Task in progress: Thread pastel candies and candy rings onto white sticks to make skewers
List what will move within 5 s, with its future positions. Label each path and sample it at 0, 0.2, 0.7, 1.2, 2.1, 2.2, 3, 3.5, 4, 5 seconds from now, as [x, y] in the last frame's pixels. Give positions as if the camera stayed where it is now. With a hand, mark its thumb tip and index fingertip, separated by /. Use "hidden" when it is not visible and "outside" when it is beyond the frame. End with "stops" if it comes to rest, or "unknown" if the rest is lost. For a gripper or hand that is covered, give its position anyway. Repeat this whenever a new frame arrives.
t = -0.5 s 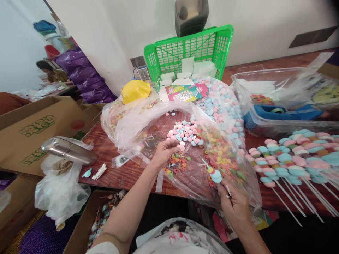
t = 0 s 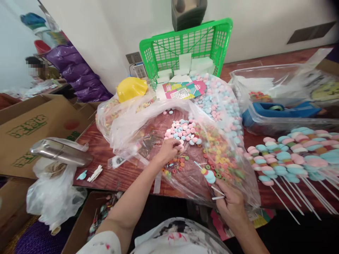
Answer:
candy skewer on a white stick: [210, 176] [209, 176] [208, 177] [209, 177] [211, 176] [212, 177] [218, 171] [240, 166] [235, 168] [208, 177]
pair of white sticks: [218, 195] [215, 194] [213, 195] [207, 191] [215, 190] [217, 190] [224, 182] [248, 178] [241, 180] [217, 192]
pink round candy: hidden [182, 146] [189, 154] [193, 158] [201, 160] [203, 160] [211, 163] [234, 156] [228, 158] [200, 169]
left hand: [179, 147]/[182, 148] [183, 149]/[185, 152] [191, 158]/[189, 151] [194, 162]/[195, 158] [201, 161]/[202, 154] [203, 165]/[206, 158] [200, 159]/[205, 155] [209, 162]/[211, 161] [208, 160]/[210, 162] [195, 166]/[196, 163]
right hand: [216, 186]/[209, 181] [215, 186]/[208, 181] [215, 187]/[206, 180] [222, 195]/[209, 181] [218, 188]/[207, 187] [219, 188]/[208, 186] [227, 182]/[217, 177] [246, 179]/[238, 168] [243, 182]/[231, 166] [217, 191]/[206, 184]

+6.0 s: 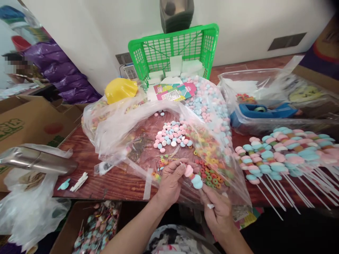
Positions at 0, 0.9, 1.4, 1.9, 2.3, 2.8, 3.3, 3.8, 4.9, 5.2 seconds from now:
candy skewer on a white stick: [195, 180] [199, 178] [196, 180] [197, 179] [199, 178] [199, 177] [199, 179] [220, 168] [219, 167] [218, 169]
pair of white sticks: [211, 206] [214, 192] [206, 192] [208, 192] [208, 192] [210, 186] [208, 193] [241, 183] [239, 185] [237, 188]
pink round candy: [189, 171] [195, 172] [190, 174] [191, 173] [193, 171] [194, 170] [195, 172] [218, 163] [216, 163] [215, 164]
red candy ring: [188, 168] [192, 168] [187, 171] [188, 169] [189, 167] [190, 167] [192, 168] [216, 157] [213, 158] [211, 159]
pale blue round candy: hidden hidden hidden [170, 149] [180, 154] [185, 158] [191, 163] [213, 151] [210, 151] [208, 152]
left hand: [186, 164]/[188, 161] [162, 150]/[163, 153] [161, 148]/[162, 146] [172, 152]/[171, 145] [183, 158]/[181, 149] [183, 163]/[186, 155] [188, 171]/[195, 160] [191, 162]/[197, 157] [194, 153]/[199, 156] [189, 154]/[192, 155]
right hand: [203, 193]/[196, 182] [205, 190]/[199, 189] [203, 191]/[197, 190] [203, 189]/[199, 194] [208, 189]/[199, 186] [204, 188]/[202, 198] [204, 190]/[199, 198] [224, 183]/[221, 193] [223, 182]/[222, 192] [223, 184]/[220, 190]

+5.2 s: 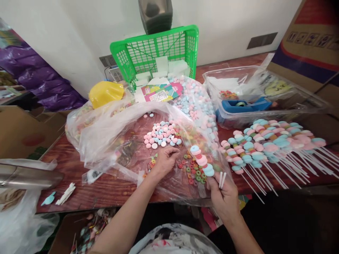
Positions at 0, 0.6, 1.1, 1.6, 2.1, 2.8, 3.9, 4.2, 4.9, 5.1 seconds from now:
candy skewer on a white stick: [205, 165] [209, 164] [207, 164] [193, 170] [188, 169] [182, 175] [254, 154] hidden hidden hidden
pair of white sticks: [222, 181] [228, 181] [224, 180] [206, 186] [195, 186] [189, 192] hidden hidden hidden [192, 161]
pink round candy: [202, 160] [206, 159] [204, 159] [189, 166] [184, 165] [178, 170] hidden hidden hidden hidden
red candy ring: [199, 156] [203, 155] [201, 155] [185, 163] [180, 161] hidden hidden hidden hidden hidden
pale blue round candy: [195, 150] [199, 148] [197, 149] [182, 158] [176, 158] hidden hidden hidden hidden hidden
left hand: [178, 154]/[181, 154] [185, 152]/[192, 153] [189, 158]/[195, 160] [176, 152]/[172, 145] [176, 149]/[182, 149] [163, 145]/[170, 162] [153, 164]/[156, 163] [154, 168]/[156, 169] [160, 145]/[162, 145] [158, 146]/[161, 146]
right hand: [210, 179]/[208, 185] [213, 177]/[211, 185] [211, 177]/[209, 182] [202, 183]/[193, 181] [202, 187]/[191, 174] [195, 193]/[186, 190] [261, 173]/[254, 156] [216, 174]/[217, 160] unknown

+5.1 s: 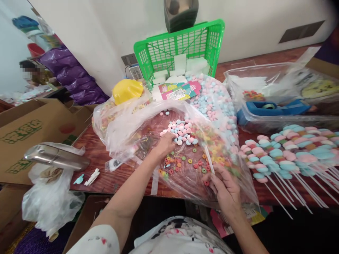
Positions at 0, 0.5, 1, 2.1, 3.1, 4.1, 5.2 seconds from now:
pair of white sticks: [210, 161] [207, 164] [204, 164] [204, 172] [213, 169] [221, 167] [204, 172]
blue and white round candy: hidden hidden [182, 143] [190, 162] [212, 170] [220, 166] [203, 173]
left hand: [174, 143]/[177, 143] [180, 144]/[181, 147] [183, 146]/[186, 146] [190, 166]/[193, 164] [201, 175]/[207, 165] [201, 163]/[205, 163] [192, 159]/[189, 155]
right hand: [212, 174]/[209, 170] [211, 176]/[212, 180] [208, 175]/[208, 180] [210, 185]/[207, 187] [215, 181]/[211, 185] [228, 180]/[222, 175] [212, 186]/[207, 188]

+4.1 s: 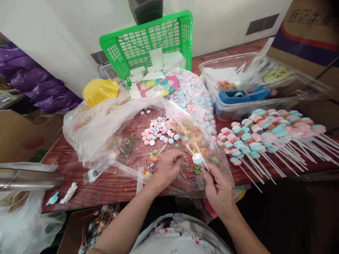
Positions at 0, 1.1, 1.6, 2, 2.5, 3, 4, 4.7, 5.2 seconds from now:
pair of white sticks: [199, 159] [184, 167] [183, 167] [181, 171] [205, 158] [196, 164] [192, 162] [184, 168] [180, 169]
blue and white round candy: [198, 159] [184, 167] [182, 168] [182, 173] [203, 160] [195, 165] [191, 164] [184, 170] [181, 171]
yellow candy ring: hidden [171, 154] [173, 162] [180, 168] [201, 155] [192, 161] [188, 160] [181, 167] [177, 167]
pink and blue round candy: hidden hidden hidden hidden hidden hidden [169, 146] [166, 157] [168, 157]
left hand: [182, 158]/[185, 158] [170, 156]/[167, 152] [170, 159]/[168, 146] [178, 165]/[184, 165] [167, 141]/[171, 142] [169, 141]/[171, 144] [172, 147]/[173, 142] [169, 161]/[166, 153] [171, 161]/[171, 159]
right hand: [205, 170]/[199, 166] [192, 179]/[188, 182] [190, 178]/[183, 175] [188, 182]/[184, 184] [202, 170]/[202, 177] [200, 175]/[196, 173] [196, 174]/[193, 174] [190, 178]/[186, 177] [186, 181]/[184, 186]

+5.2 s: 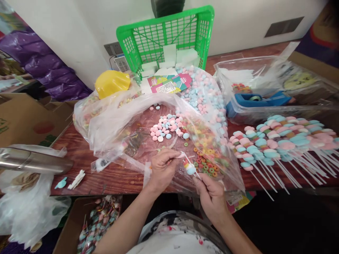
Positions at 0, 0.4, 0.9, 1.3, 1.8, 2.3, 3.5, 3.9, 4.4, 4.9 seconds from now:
pair of white sticks: [191, 168] [194, 166] [206, 161] [224, 155] [205, 161] [196, 167] [193, 168] [193, 168] [193, 168] [195, 169]
blue and white round candy: [191, 169] [194, 167] [205, 162] [221, 157] [205, 163] [196, 168] [194, 170] [194, 170] [193, 169] [195, 171]
yellow candy ring: [188, 165] [191, 163] [201, 158] [220, 152] [202, 158] [192, 165] [190, 165] [190, 166] [189, 166] hidden
pink and blue round candy: [181, 155] [183, 153] [199, 152] [218, 145] [198, 153] [187, 160] [186, 160] [186, 162] [185, 161] [192, 163]
orange candy ring: hidden hidden hidden hidden hidden [180, 152] [180, 157] [181, 159] [190, 158] [199, 157]
left hand: [183, 158]/[184, 156] [187, 158]/[188, 150] [190, 156]/[195, 148] [199, 151]/[202, 152] [190, 159]/[191, 159] [179, 155]/[177, 149] [179, 157]/[180, 155] [179, 159]/[178, 155] [181, 160]/[180, 156] [192, 168]/[189, 162]
right hand: [197, 180]/[194, 185] [200, 176]/[198, 184] [208, 171]/[207, 180] [222, 167]/[222, 177] [210, 173]/[205, 172] [202, 176]/[199, 176] [200, 178]/[198, 185] [199, 178]/[198, 185] [198, 177]/[197, 186] [198, 181]/[198, 190]

